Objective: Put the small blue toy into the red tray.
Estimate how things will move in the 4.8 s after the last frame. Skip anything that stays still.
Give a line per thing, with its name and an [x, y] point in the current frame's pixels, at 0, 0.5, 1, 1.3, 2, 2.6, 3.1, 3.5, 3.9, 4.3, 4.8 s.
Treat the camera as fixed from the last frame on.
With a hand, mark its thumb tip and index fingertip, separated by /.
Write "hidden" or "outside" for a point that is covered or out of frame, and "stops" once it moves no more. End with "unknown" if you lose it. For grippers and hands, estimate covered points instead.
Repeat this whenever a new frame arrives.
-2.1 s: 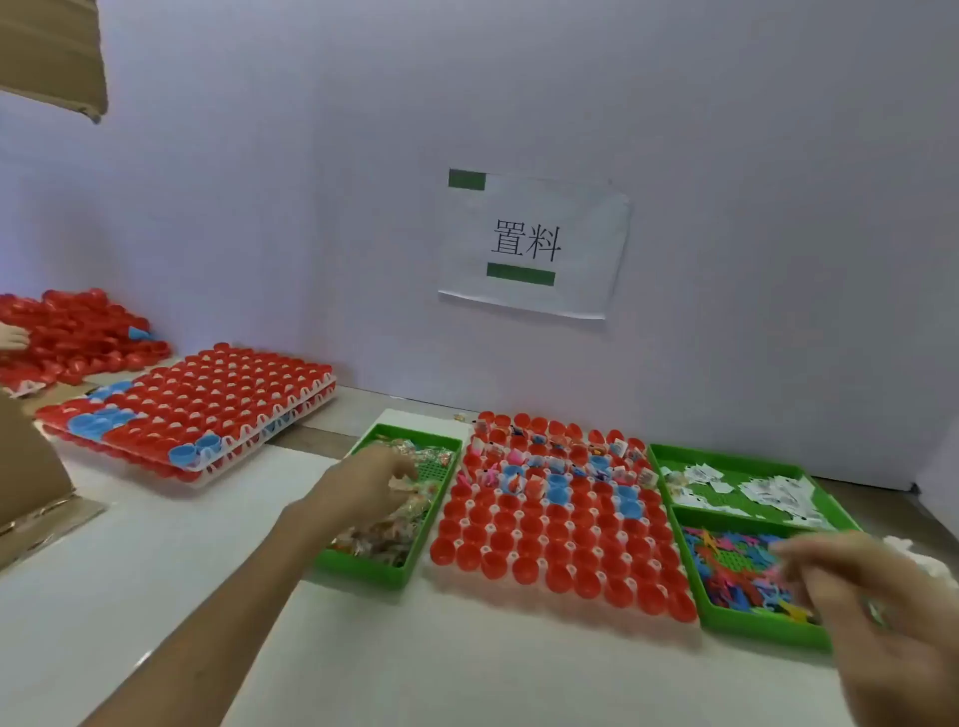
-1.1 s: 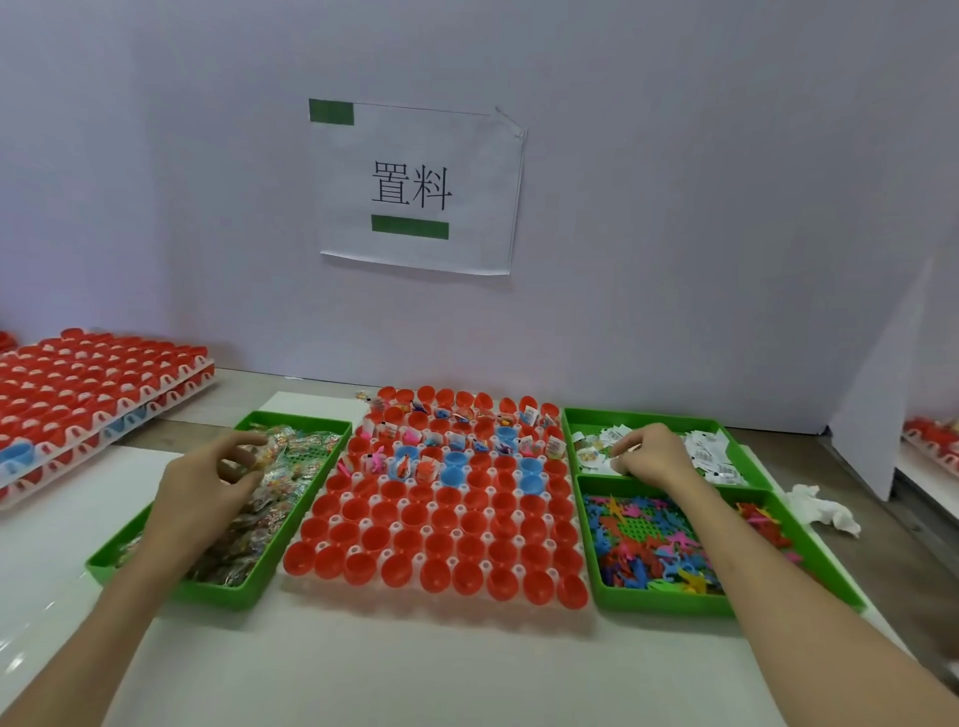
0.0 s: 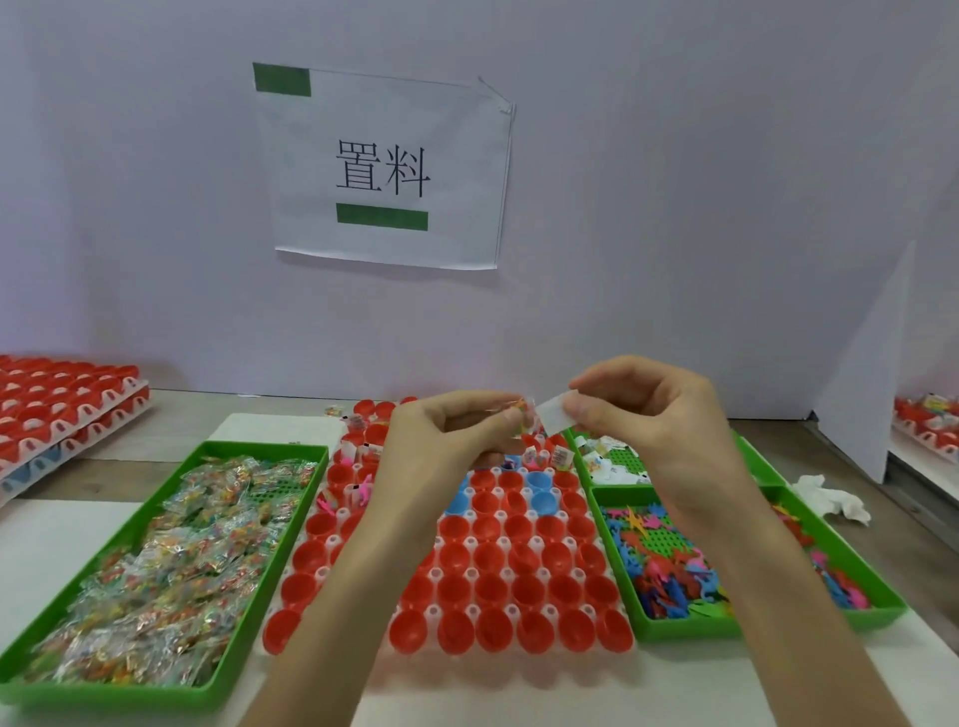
small blue plastic toy: hidden hidden hidden hidden hidden [587, 434] [536, 420] [505, 421] [501, 400] [496, 403] [458, 445]
white paper slip: [556, 414] [535, 417] [519, 419] [518, 422] [521, 422] [521, 428] [527, 414] [505, 414] [502, 391] [498, 399] [455, 456]
left hand: [520, 410]/[520, 397] [532, 414]/[536, 395] [518, 415]/[525, 395] [516, 419]/[522, 397] [520, 419]/[527, 397] [517, 424]/[527, 408] [528, 420]/[538, 400] [494, 424]/[519, 417] [503, 409]/[507, 393] [501, 416]/[498, 398] [456, 446]/[462, 436]
right hand: [571, 405]/[569, 388] [545, 400]/[550, 386] [628, 534]/[620, 513] [642, 530]/[629, 512] [621, 530]/[621, 530] [599, 434]/[602, 440] [549, 409]/[548, 405] [521, 407]/[521, 396] [513, 386]/[513, 365] [494, 408]/[496, 387] [464, 444]/[464, 437]

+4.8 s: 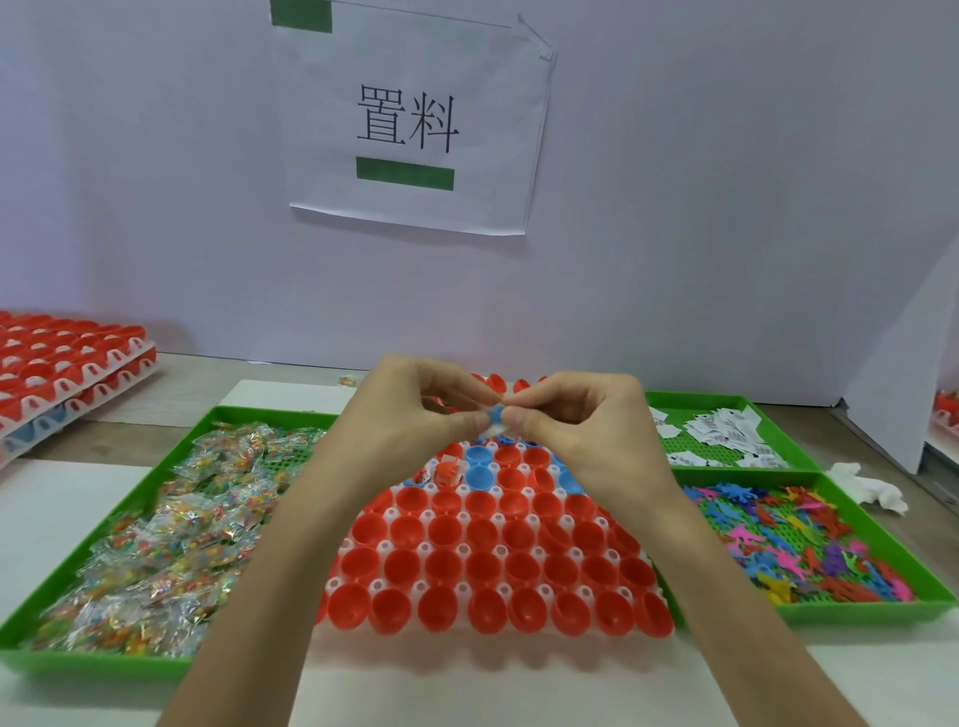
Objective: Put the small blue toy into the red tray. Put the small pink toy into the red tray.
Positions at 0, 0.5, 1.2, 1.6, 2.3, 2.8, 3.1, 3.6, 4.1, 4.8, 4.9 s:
small blue plastic toy: [496, 414] [480, 476] [479, 475] [479, 475] [479, 475] [479, 475] [479, 475] hidden hidden hidden hidden
white paper slip: hidden hidden hidden hidden hidden hidden [655, 446] [596, 361] [573, 360] [540, 328] [549, 333]
small clear candy packet: hidden hidden hidden hidden [288, 443] [271, 428] [317, 391] [521, 370] [563, 346] hidden hidden
left hand: [494, 415]/[502, 404] [300, 464]/[315, 449] [309, 478]/[310, 472] [314, 462]/[299, 451] [303, 440]/[289, 453] [280, 436]/[284, 422] [335, 393]/[317, 389] [511, 368]/[511, 367] [561, 342]/[570, 338] [526, 329]/[531, 322] [535, 334]/[543, 324]
right hand: [502, 414]/[504, 405] [482, 464]/[472, 464] [484, 437]/[479, 439] [652, 458]/[662, 451] [659, 418]/[658, 420] [635, 456]/[645, 451] [650, 451]/[643, 444] [604, 362]/[612, 355] [572, 354]/[584, 353] [685, 524]/[682, 520] [674, 523]/[674, 519]

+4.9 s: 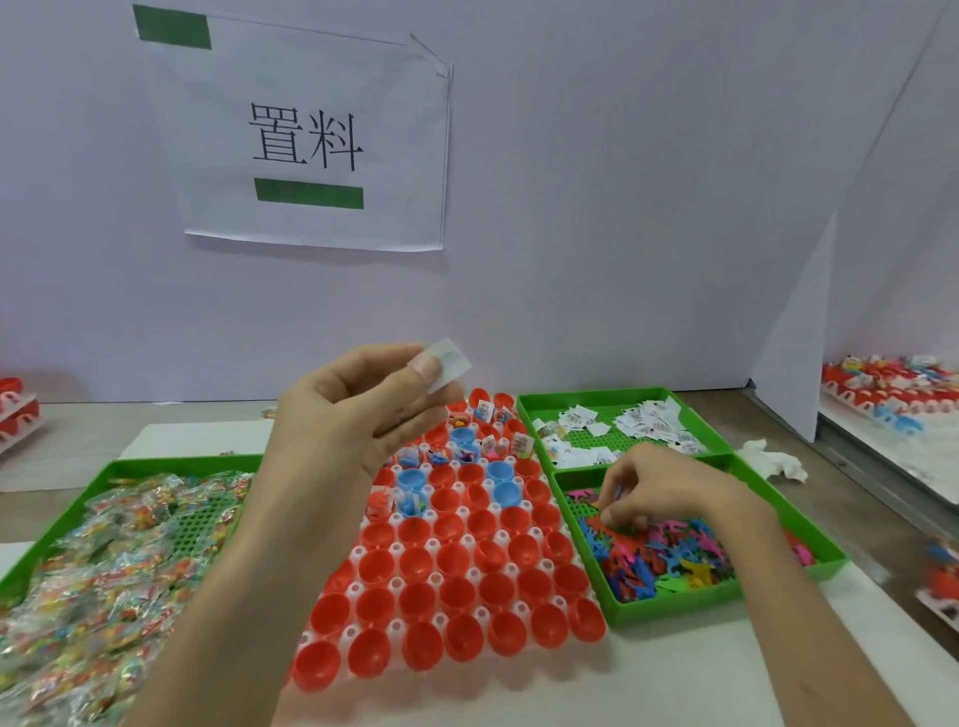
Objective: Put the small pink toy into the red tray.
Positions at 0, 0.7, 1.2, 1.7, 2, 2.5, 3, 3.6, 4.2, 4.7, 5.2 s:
small blue plastic toy: hidden [581, 478] [494, 386] [473, 394] [484, 384] [461, 392] [437, 458] [437, 482] [437, 502] stops
white paper slip: [445, 364] [438, 397] [467, 384] [479, 385] [487, 379] [466, 384] [436, 451] hidden hidden hidden hidden
left hand: [429, 368]/[439, 354] [432, 390]/[433, 384] [463, 378]/[453, 354] [485, 397]/[469, 376] [471, 370]/[498, 360] [470, 408]/[456, 375] [425, 449]/[421, 443] [245, 441]/[242, 445] [224, 527]/[229, 513] [234, 518]/[236, 508] [230, 503]/[223, 508]
right hand: [604, 522]/[603, 518] [581, 474]/[585, 488] [520, 386]/[497, 377] [490, 379]/[498, 363] [500, 368]/[511, 354] [452, 400]/[470, 379] [445, 447]/[449, 446] [425, 496]/[429, 496] [427, 501]/[428, 489] [433, 484]/[442, 481] [560, 452]/[578, 452]

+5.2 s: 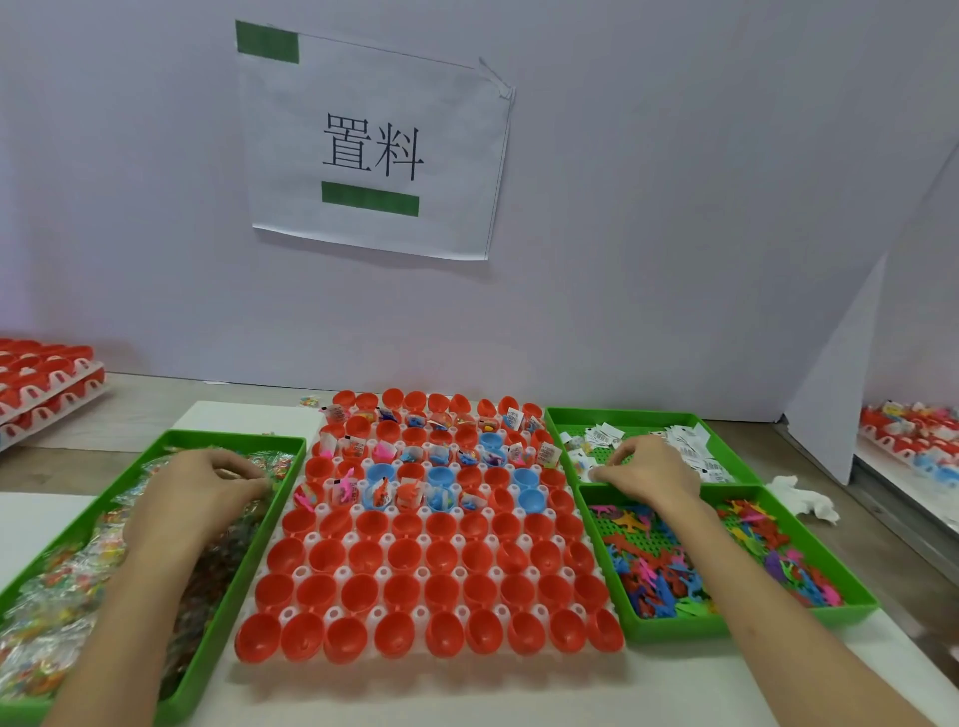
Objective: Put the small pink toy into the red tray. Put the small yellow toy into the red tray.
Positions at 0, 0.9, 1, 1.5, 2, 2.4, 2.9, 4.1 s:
white printed paper slip: hidden [626, 415] [635, 415] [648, 434] [631, 385] [542, 412] [530, 412] [513, 397]
small clear candy packet: hidden [367, 383] [412, 379] [464, 399] [478, 394] [502, 395] [519, 406] [518, 381]
left hand: [272, 480]/[266, 484] [374, 385]/[369, 373] [415, 384]/[415, 373] [458, 403]/[463, 387] [472, 400]/[479, 388] [497, 395]/[501, 376] [528, 408]/[522, 403] [513, 397]/[508, 396]
right hand: [586, 466]/[604, 468] [616, 416]/[619, 415] [620, 412]/[626, 412] [637, 428]/[645, 430] [611, 393]/[621, 389] [527, 432]/[535, 424] [504, 439]/[538, 407] [604, 541]/[609, 534]

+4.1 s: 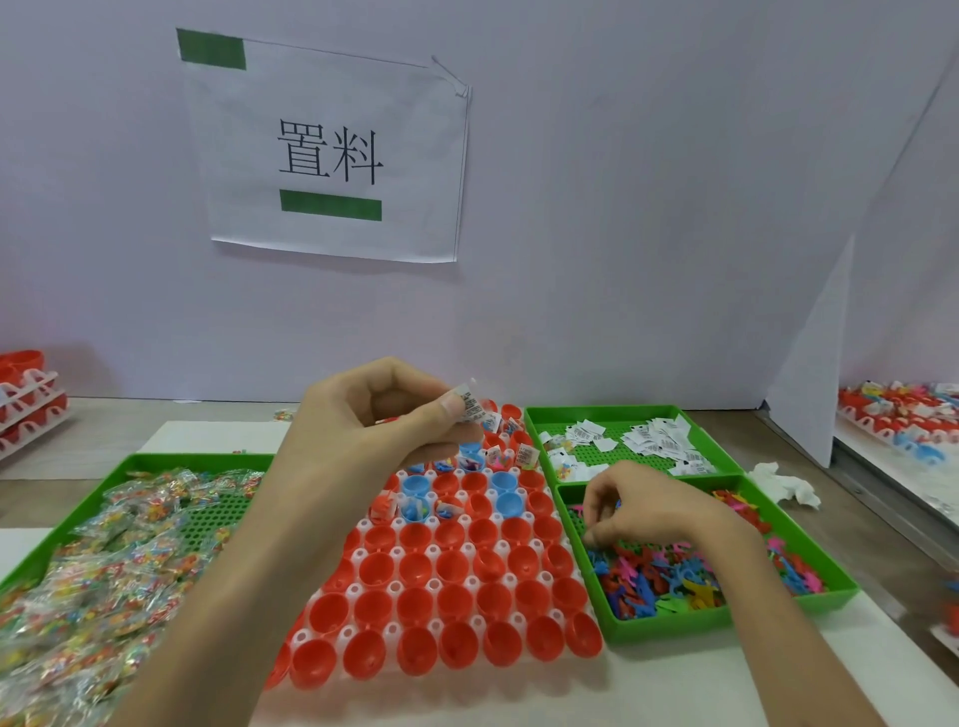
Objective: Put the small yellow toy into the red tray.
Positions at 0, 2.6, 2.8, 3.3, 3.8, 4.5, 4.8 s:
small blue plastic toy: hidden [471, 380] [472, 391] [472, 433] [480, 499] stops
white printed paper slip: [466, 405] [480, 377] [461, 395] [466, 431] hidden hidden hidden
left hand: [463, 406]/[463, 404] [495, 423]/[477, 411] [496, 427]/[483, 379] [475, 451]/[474, 420] [432, 423]/[439, 405] [422, 412]/[428, 401] [414, 410]/[420, 399]
right hand: [583, 541]/[587, 534] [491, 379]/[487, 360] [481, 391]/[475, 373] [475, 430]/[478, 416] [475, 493]/[471, 489] [469, 495]/[465, 495] [466, 493]/[462, 492]

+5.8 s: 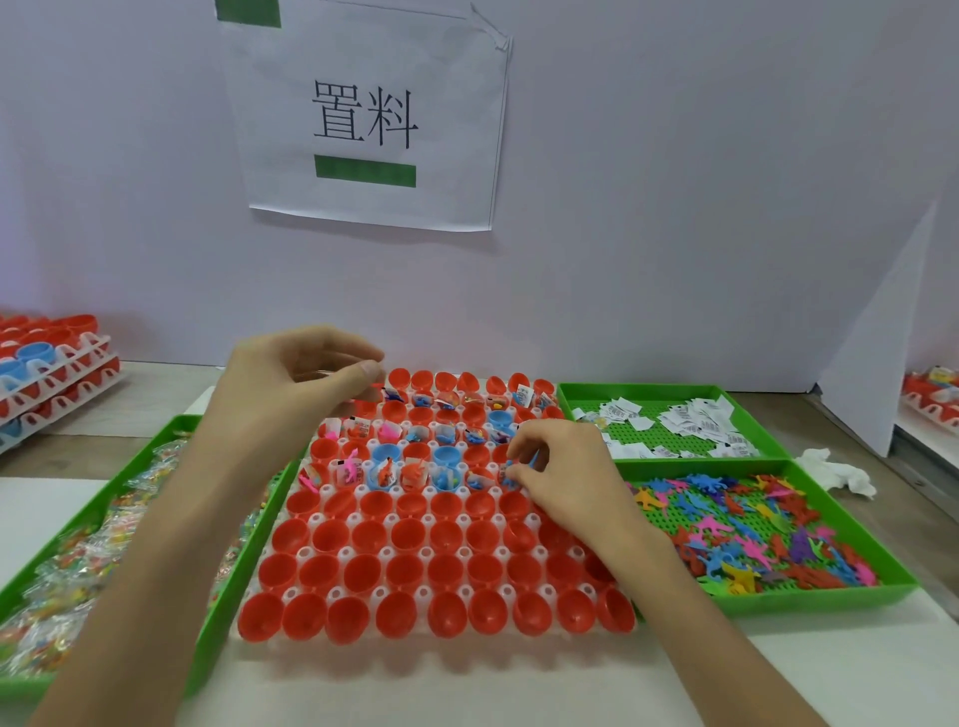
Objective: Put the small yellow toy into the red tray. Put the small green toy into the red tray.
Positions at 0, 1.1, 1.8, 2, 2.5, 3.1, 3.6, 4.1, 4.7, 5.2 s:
white paper slip: hidden hidden hidden [643, 431] [626, 382] [672, 415] [566, 357] [527, 352] [526, 373] [519, 375]
small clear candy packet: hidden hidden hidden hidden [467, 381] [505, 370] [524, 369] [517, 357] [524, 349] [524, 353]
left hand: [374, 365]/[378, 354] [247, 488]/[256, 475] [243, 442]/[233, 447] [246, 405]/[235, 408] [453, 376]/[460, 363] [492, 367]/[507, 353] [508, 370]/[517, 359] [530, 363]/[531, 338] [515, 370]/[524, 357] [509, 375]/[523, 358]
right hand: [503, 470]/[505, 465] [640, 437]/[630, 432] [630, 443]/[625, 435] [645, 431]/[631, 420] [635, 379]/[638, 364] [661, 419]/[662, 387] [572, 351]/[580, 312] [531, 346]/[546, 326] [641, 494]/[643, 490] [633, 524]/[629, 504]

